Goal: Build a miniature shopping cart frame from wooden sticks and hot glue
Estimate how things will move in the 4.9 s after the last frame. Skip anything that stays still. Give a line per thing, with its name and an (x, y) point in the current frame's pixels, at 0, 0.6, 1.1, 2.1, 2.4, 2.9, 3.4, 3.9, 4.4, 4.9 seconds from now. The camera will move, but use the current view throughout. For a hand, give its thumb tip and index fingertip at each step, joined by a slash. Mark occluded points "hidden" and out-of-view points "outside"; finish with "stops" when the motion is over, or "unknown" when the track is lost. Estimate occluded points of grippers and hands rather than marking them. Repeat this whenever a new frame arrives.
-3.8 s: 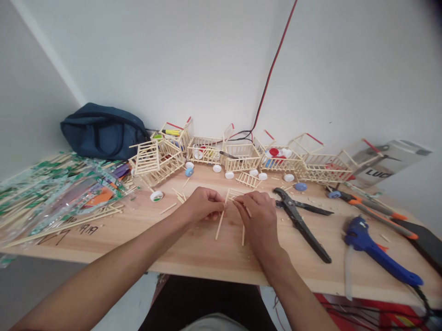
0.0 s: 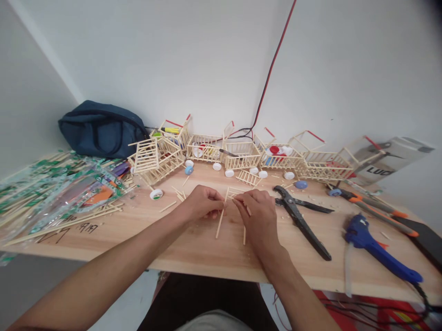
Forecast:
left hand: (232, 207)/(225, 209) (235, 206)/(226, 209) (233, 207)/(226, 208) (236, 206)/(225, 208) (234, 201)/(225, 203) (226, 196)/(225, 188) (225, 203)/(229, 191) (224, 206)/(232, 198) stops

